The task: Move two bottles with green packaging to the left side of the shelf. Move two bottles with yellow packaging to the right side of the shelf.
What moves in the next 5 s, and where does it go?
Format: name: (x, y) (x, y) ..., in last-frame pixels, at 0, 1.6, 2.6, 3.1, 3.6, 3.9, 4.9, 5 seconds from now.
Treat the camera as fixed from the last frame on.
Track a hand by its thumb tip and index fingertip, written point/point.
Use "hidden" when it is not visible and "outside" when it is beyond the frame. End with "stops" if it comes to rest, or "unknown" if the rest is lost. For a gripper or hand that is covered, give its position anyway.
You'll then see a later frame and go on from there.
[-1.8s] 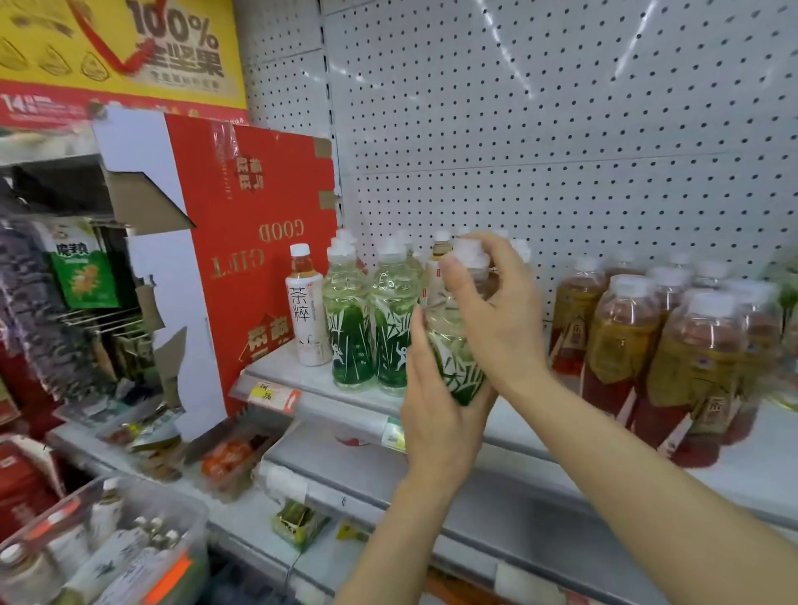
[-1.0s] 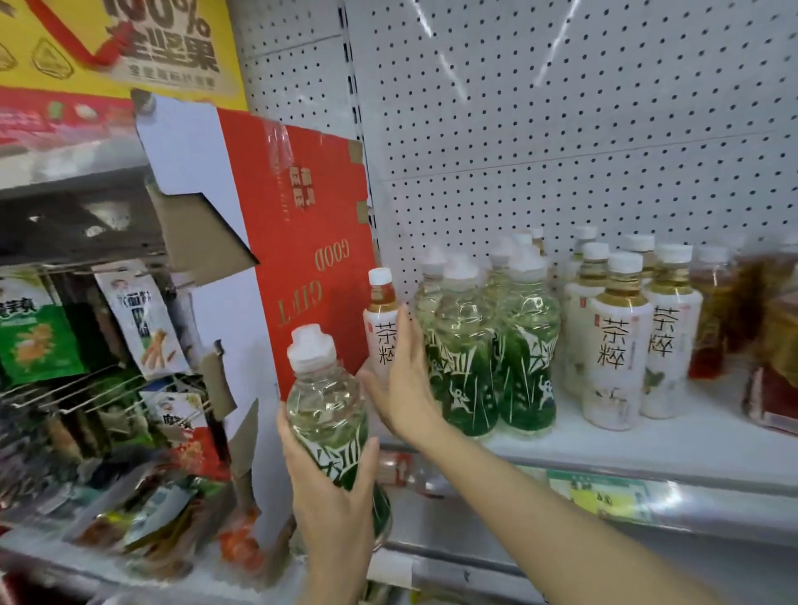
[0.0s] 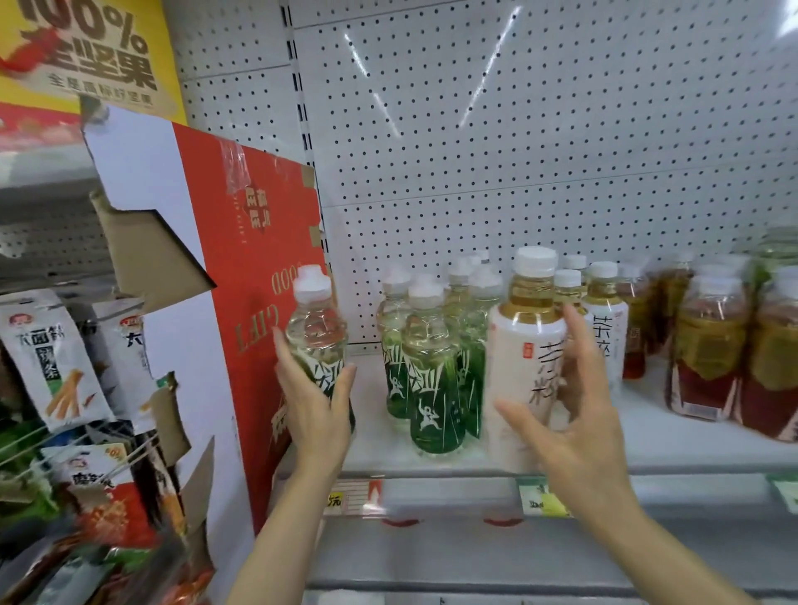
green sports drink bottle: (319, 355) (315, 392) stops
white-label tea bottle: (524, 362) (617, 372) stops
yellow grapefruit tea bottle: hidden hidden (419, 264) (526, 287) (720, 329) outside outside outside
left hand: (352, 360)/(275, 327) (418, 228)/(418, 220) (419, 224)/(429, 222) unknown
right hand: (494, 408)/(557, 306) (600, 302)/(624, 255) (593, 300)/(600, 268) unknown

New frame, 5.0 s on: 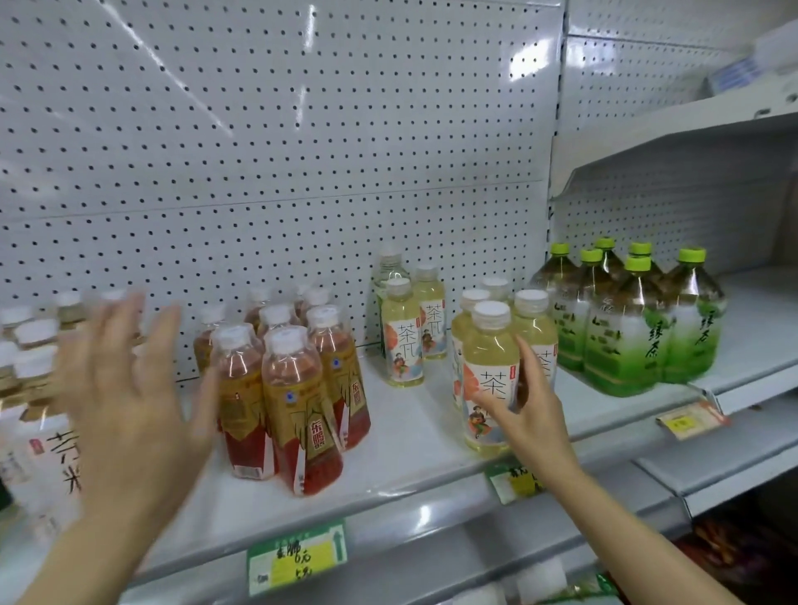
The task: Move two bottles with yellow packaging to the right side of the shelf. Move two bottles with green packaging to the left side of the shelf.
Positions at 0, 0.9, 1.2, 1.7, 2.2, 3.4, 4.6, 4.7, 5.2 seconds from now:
green sports drink bottle: (388, 274) (388, 274) (388, 274) (389, 264) (390, 253) outside outside outside outside
yellow grapefruit tea bottle: (491, 375) (483, 356) stops
yellow grapefruit tea bottle: (535, 337) (534, 349) stops
left hand: (207, 359)/(161, 309) (508, 397)/(456, 343) (475, 313)/(442, 291) (397, 266)/(369, 248) (380, 202)/(367, 192) outside outside outside outside
right hand: (465, 392)/(504, 331) (511, 376)/(551, 313) (511, 327)/(529, 274) (485, 333)/(478, 296) (488, 334)/(480, 296) (324, 427)/(319, 378) outside outside outside

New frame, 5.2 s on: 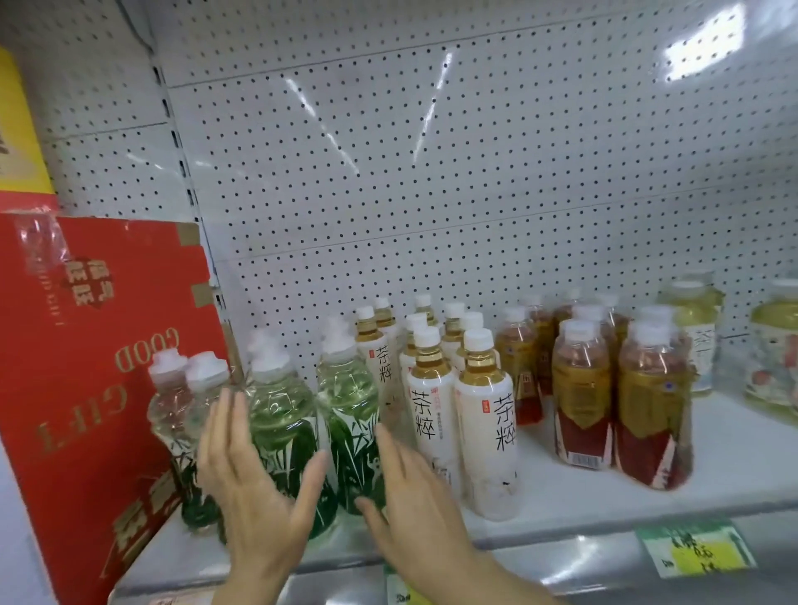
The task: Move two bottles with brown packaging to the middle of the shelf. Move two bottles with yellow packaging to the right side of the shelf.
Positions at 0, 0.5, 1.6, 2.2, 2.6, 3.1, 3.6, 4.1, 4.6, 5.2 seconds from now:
white-label tea bottle: (373, 362) (373, 362) (387, 336) (405, 318) (412, 312) (424, 302) hidden hidden hidden hidden
brown energy drink bottle: (582, 395) (582, 395) (582, 395) (582, 395) (582, 395) (583, 394) (593, 390) (595, 390) (616, 387) (616, 387)
brown energy drink bottle: (653, 405) (653, 405) (653, 405) (653, 405) (653, 405) (652, 405) (672, 398) (655, 408) (685, 410) (680, 409)
brown energy drink bottle: (660, 336) (660, 336) (660, 336) (660, 336) (660, 336) (660, 336) (674, 337) (661, 344) (674, 365) (674, 365)
brown energy drink bottle: (519, 368) (519, 368) (519, 368) (519, 368) (519, 368) (529, 343) (606, 305) (606, 305) (606, 305) hidden
left hand: (325, 440)/(243, 390) (397, 266)/(391, 250) (398, 288)/(382, 290) (402, 304)/(397, 313) (467, 263)/(455, 255) (523, 316)/(508, 328) (539, 320)/(582, 333) (544, 353)/(592, 365) (570, 361)/(570, 368) (747, 328)/(688, 296)
right hand: (348, 495)/(373, 410) (476, 388)/(482, 330) (475, 275)/(463, 273) (420, 292)/(414, 287) (498, 286)/(495, 273) (672, 320)/(664, 297) (676, 361)/(662, 286) (668, 432)/(687, 319) (703, 420)/(710, 337) outside

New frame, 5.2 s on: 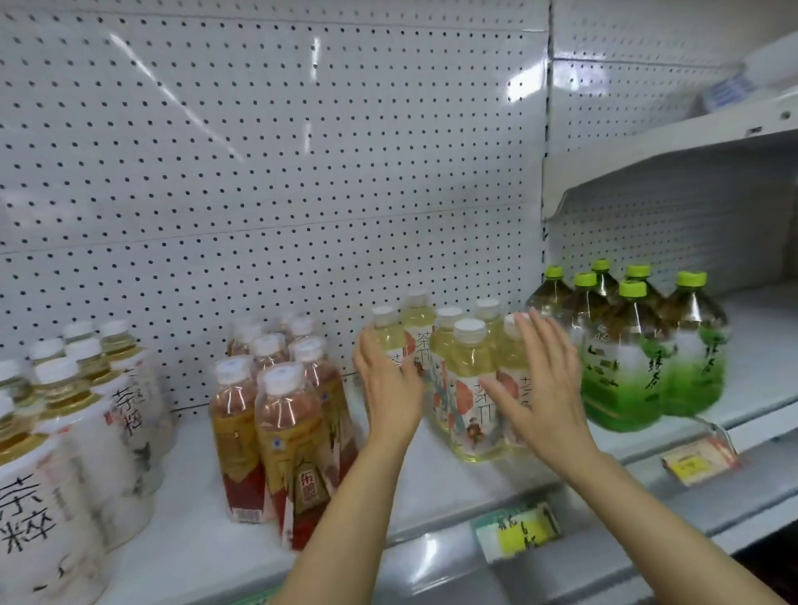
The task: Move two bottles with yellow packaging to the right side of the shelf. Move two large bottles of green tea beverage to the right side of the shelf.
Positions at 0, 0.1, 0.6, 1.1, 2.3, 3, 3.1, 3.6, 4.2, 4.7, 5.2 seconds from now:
yellow grapefruit tea bottle: (471, 390) (471, 390) (471, 390) (472, 383) (485, 386) (485, 386) (485, 386) (466, 394) (410, 408) (394, 419) (394, 419)
yellow grapefruit tea bottle: (515, 380) (515, 380) (526, 379) (526, 382) (543, 389) (543, 389) (543, 389) (520, 393) (540, 374) (561, 372) (561, 372)
yellow grapefruit tea bottle: (444, 362) (444, 362) (444, 362) (444, 362) (444, 362) (444, 362) (444, 362) (444, 362) (444, 362) (444, 362) (470, 363)
yellow grapefruit tea bottle: (489, 318) (489, 318) (489, 318) (489, 318) (489, 318) (489, 318) (489, 318) (489, 318) (489, 318) (489, 318) (509, 350)
yellow grapefruit tea bottle: (389, 343) (388, 352) (406, 350) (429, 325) stops
large green tea bottle: (688, 346) (688, 346) (688, 346) (688, 346) (700, 344) (704, 328) stops
left hand: (405, 357)/(366, 324) (409, 360)/(357, 346) (429, 360)/(402, 348) (524, 428)/(450, 354) (668, 371)/(587, 326) (596, 386)/(563, 361) (522, 386)/(491, 368) (490, 397)/(451, 350) (438, 396)/(393, 358) (442, 378)/(388, 282) (461, 336)/(443, 306)
right hand: (484, 372)/(519, 315) (494, 357)/(528, 302) (499, 394)/(528, 330) (504, 420)/(520, 352) (697, 348)/(707, 297) (737, 372)/(737, 328) (697, 396)/(685, 344) (495, 403)/(515, 305) (509, 371)/(542, 300) (539, 339)/(567, 265) (479, 325)/(470, 311)

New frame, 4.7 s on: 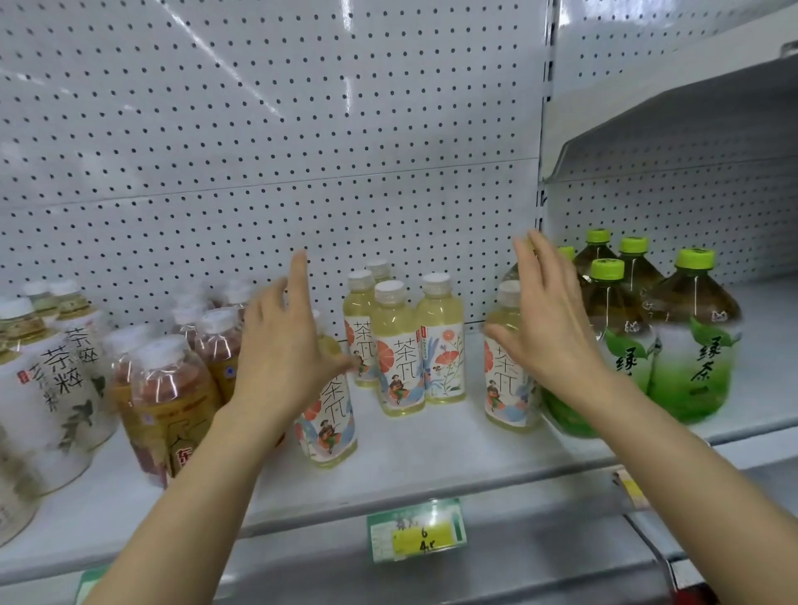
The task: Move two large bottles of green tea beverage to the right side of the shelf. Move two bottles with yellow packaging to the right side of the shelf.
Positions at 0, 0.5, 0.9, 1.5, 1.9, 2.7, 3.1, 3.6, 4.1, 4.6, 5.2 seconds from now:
yellow grapefruit tea bottle: (324, 402) (324, 402) (324, 402) (324, 402) (324, 402) (324, 402) (324, 402) (313, 389) (365, 402) (383, 397) (404, 388)
yellow grapefruit tea bottle: (509, 359) (509, 359) (509, 359) (509, 359) (509, 359) (509, 359) (509, 359) (514, 361) (503, 382) (491, 385) (463, 377)
yellow grapefruit tea bottle: (397, 349) (398, 348) (400, 340) (382, 306) stops
yellow grapefruit tea bottle: (440, 339) (443, 337) (444, 331) (431, 294) stops
yellow grapefruit tea bottle: (362, 327) (362, 327) (362, 327) (355, 323) (322, 242) (391, 338) (406, 369) (384, 330) stops
yellow grapefruit tea bottle: (379, 272) (378, 276) (377, 280) (375, 285) (387, 256) (450, 329) (458, 363) (443, 299) stops
left hand: (360, 361)/(300, 251) (404, 314)/(396, 279) (413, 294)/(397, 279) (361, 287)/(351, 277) (325, 181)/(319, 174) (404, 265)/(388, 252) (411, 305)/(395, 288) (355, 372)/(290, 342) (402, 404)/(365, 359) (417, 444)/(386, 403) (428, 442)/(406, 384)
right hand: (485, 323)/(522, 237) (427, 303)/(425, 286) (425, 299)/(424, 281) (376, 281)/(373, 266) (389, 217)/(390, 204) (427, 264)/(418, 245) (439, 313)/(437, 293) (514, 349)/(495, 281) (510, 352)/(472, 313) (479, 427)/(492, 361) (467, 441)/(470, 368)

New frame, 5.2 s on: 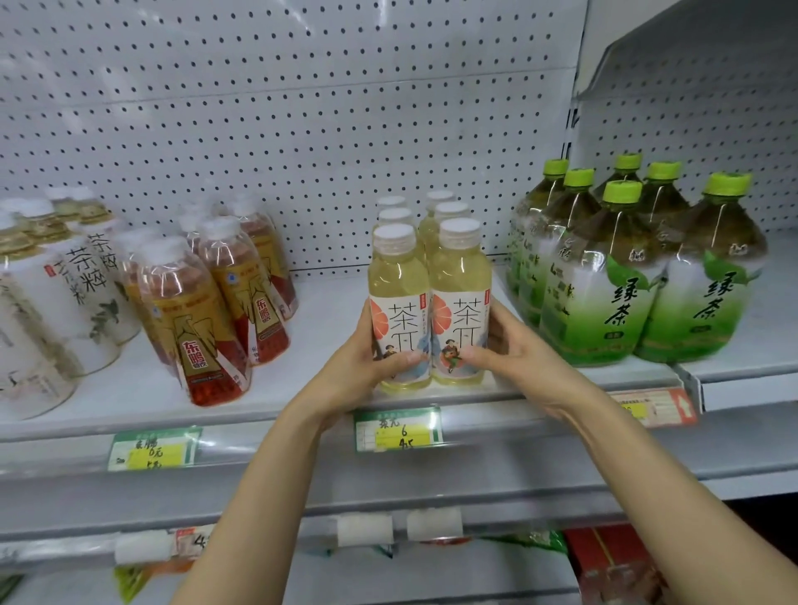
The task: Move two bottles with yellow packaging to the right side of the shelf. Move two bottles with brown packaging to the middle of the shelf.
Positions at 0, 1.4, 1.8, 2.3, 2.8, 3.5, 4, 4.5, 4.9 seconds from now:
brown energy drink bottle: (145, 299) (145, 299) (145, 299) (149, 308) (101, 322) stops
brown energy drink bottle: (192, 322) (192, 322) (192, 322) (253, 321) (307, 295) (290, 304) stops
brown energy drink bottle: hidden hidden (137, 253) (137, 253) (137, 253) (189, 286) (152, 288) (107, 238) (107, 238)
brown energy drink bottle: (243, 293) (243, 293) (243, 293) (243, 293) (243, 293) (244, 298) (276, 281) (317, 272) (317, 272)
brown energy drink bottle: hidden hidden hidden hidden (102, 256) (102, 256) (102, 256) (102, 256) (125, 251)
brown energy drink bottle: hidden hidden hidden (203, 215) (203, 215) (203, 215) (203, 215) (203, 215) (221, 260)
left hand: (416, 358)/(402, 305) (309, 382)/(286, 339) (190, 373)/(138, 324) (177, 313)/(128, 266) (145, 324)/(83, 269) (208, 242)/(221, 212) (154, 247)/(154, 222) (176, 211)/(168, 189) (210, 230)/(215, 205)
right hand: (454, 359)/(467, 294) (422, 366)/(450, 310) (224, 382)/(254, 329) (217, 341)/(273, 293) (291, 316)/(339, 263) (211, 247)/(230, 211) (272, 221)/(260, 213) (302, 219)/(324, 203) (249, 222)/(258, 198)

